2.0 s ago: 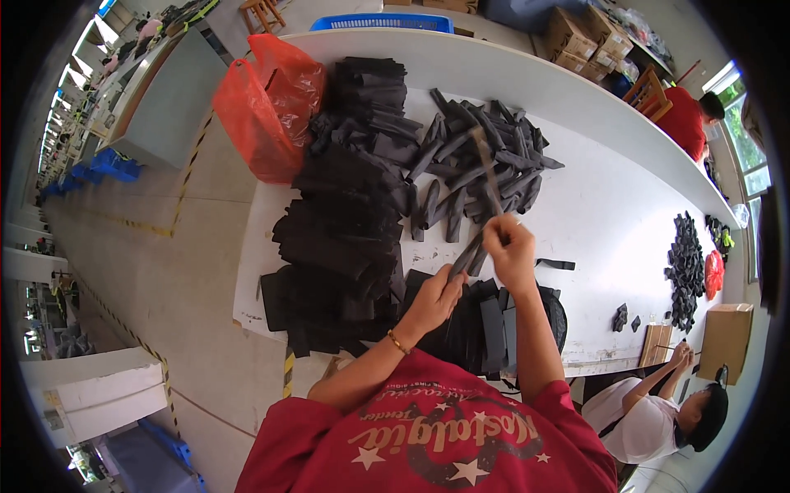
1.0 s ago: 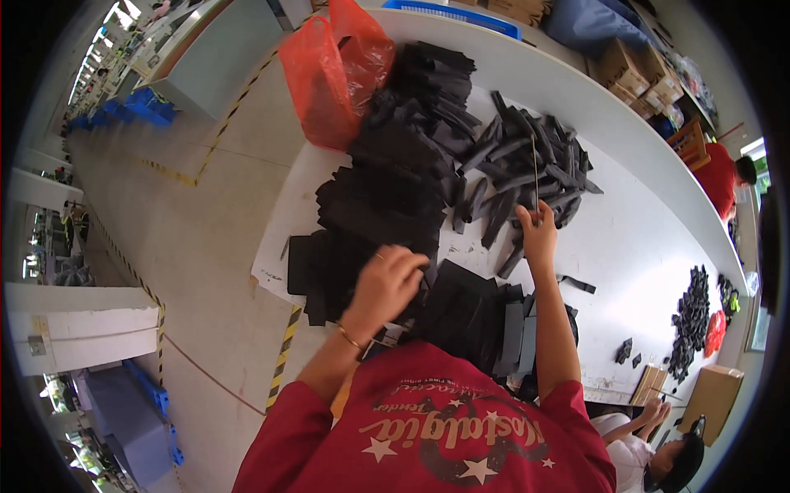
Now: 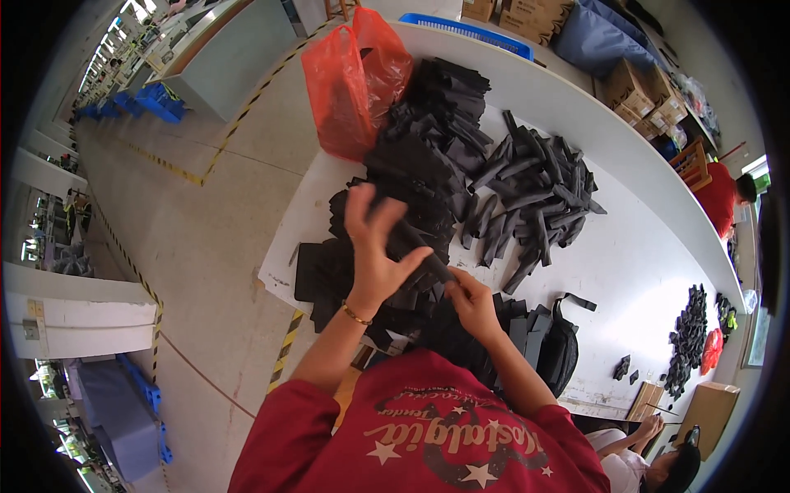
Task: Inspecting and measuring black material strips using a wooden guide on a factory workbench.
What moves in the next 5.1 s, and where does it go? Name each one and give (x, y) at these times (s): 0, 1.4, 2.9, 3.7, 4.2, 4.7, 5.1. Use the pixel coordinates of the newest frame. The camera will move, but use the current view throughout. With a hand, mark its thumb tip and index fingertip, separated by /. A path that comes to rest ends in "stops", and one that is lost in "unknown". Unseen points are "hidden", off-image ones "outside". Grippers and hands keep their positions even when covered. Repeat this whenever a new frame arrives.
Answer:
flat wooden stick: (422, 253) (493, 239) (459, 268) (458, 266) (433, 240) (448, 299) (486, 338)
black fabric strip: (413, 244) (486, 270) hidden hidden hidden hidden hidden
black fabric strip: hidden hidden (408, 240) (433, 252) (426, 246) (434, 252) (458, 280)
left hand: (421, 238)/(398, 204) (498, 273)/(496, 260) (407, 236)/(409, 232) (440, 253)/(443, 249) (438, 245)/(448, 244) (431, 220)/(440, 229) (438, 218)/(451, 225)
right hand: (449, 287)/(445, 271) (493, 274)/(492, 270) (492, 291)/(490, 281) (476, 281)/(475, 266) (458, 291)/(459, 266) (462, 333)/(463, 335) (489, 371)/(502, 368)

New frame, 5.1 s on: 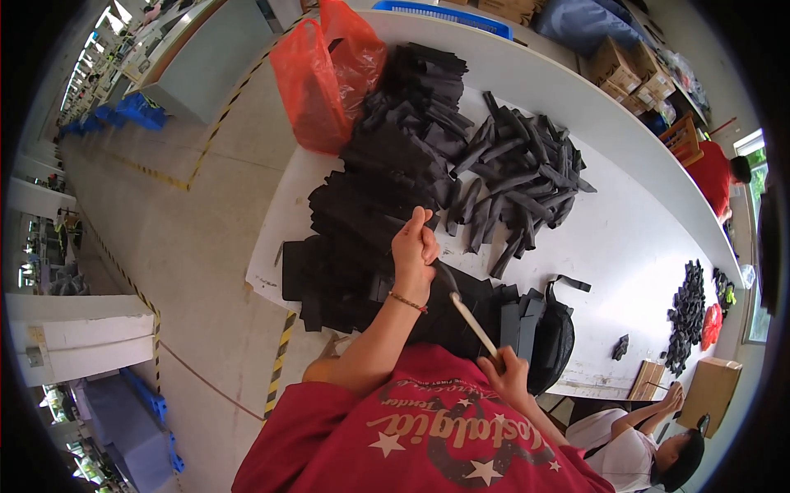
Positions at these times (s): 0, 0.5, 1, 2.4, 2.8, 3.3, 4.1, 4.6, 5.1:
flat wooden stick: (476, 328) (473, 238) (535, 168) (429, 260) (403, 244) (425, 312) (451, 247) (587, 185) (525, 199)
black fabric strip: (442, 271) (475, 268) (490, 217) hidden hidden hidden hidden hidden hidden
black fabric strip: hidden hidden hidden (418, 257) (405, 254) (393, 265) (468, 267) (500, 261) (477, 274)
left hand: (417, 208)/(431, 215) (481, 267)/(483, 264) (422, 249)/(423, 248) (423, 257)/(426, 254) (403, 239)/(410, 235) (380, 208)/(390, 215) (467, 244)/(472, 234) (475, 335)/(469, 347) (468, 241)/(470, 241)
right hand: (481, 361)/(494, 358) (475, 267)/(473, 271) (530, 200)/(538, 196) (443, 280)/(443, 264) (434, 287)/(433, 272) (447, 347)/(447, 347) (463, 269)/(463, 263) (532, 210)/(525, 219) (488, 240)/(486, 250)

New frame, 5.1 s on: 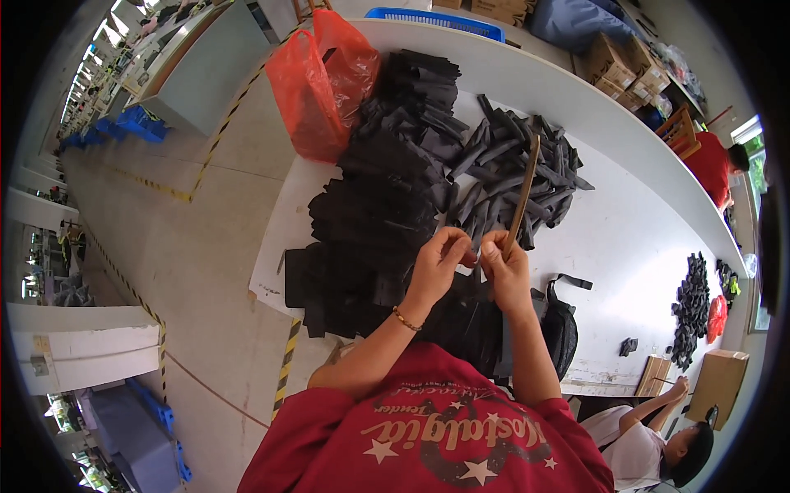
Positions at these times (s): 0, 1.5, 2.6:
flat wooden stick: (522, 197) (487, 243) (486, 230)
black fabric strip: (476, 274) (445, 285) hidden
left hand: (467, 240)/(469, 240) (416, 211)/(421, 226) (384, 251)/(385, 240)
right hand: (487, 239)/(485, 249) (462, 295)/(466, 278) (509, 260)/(509, 256)

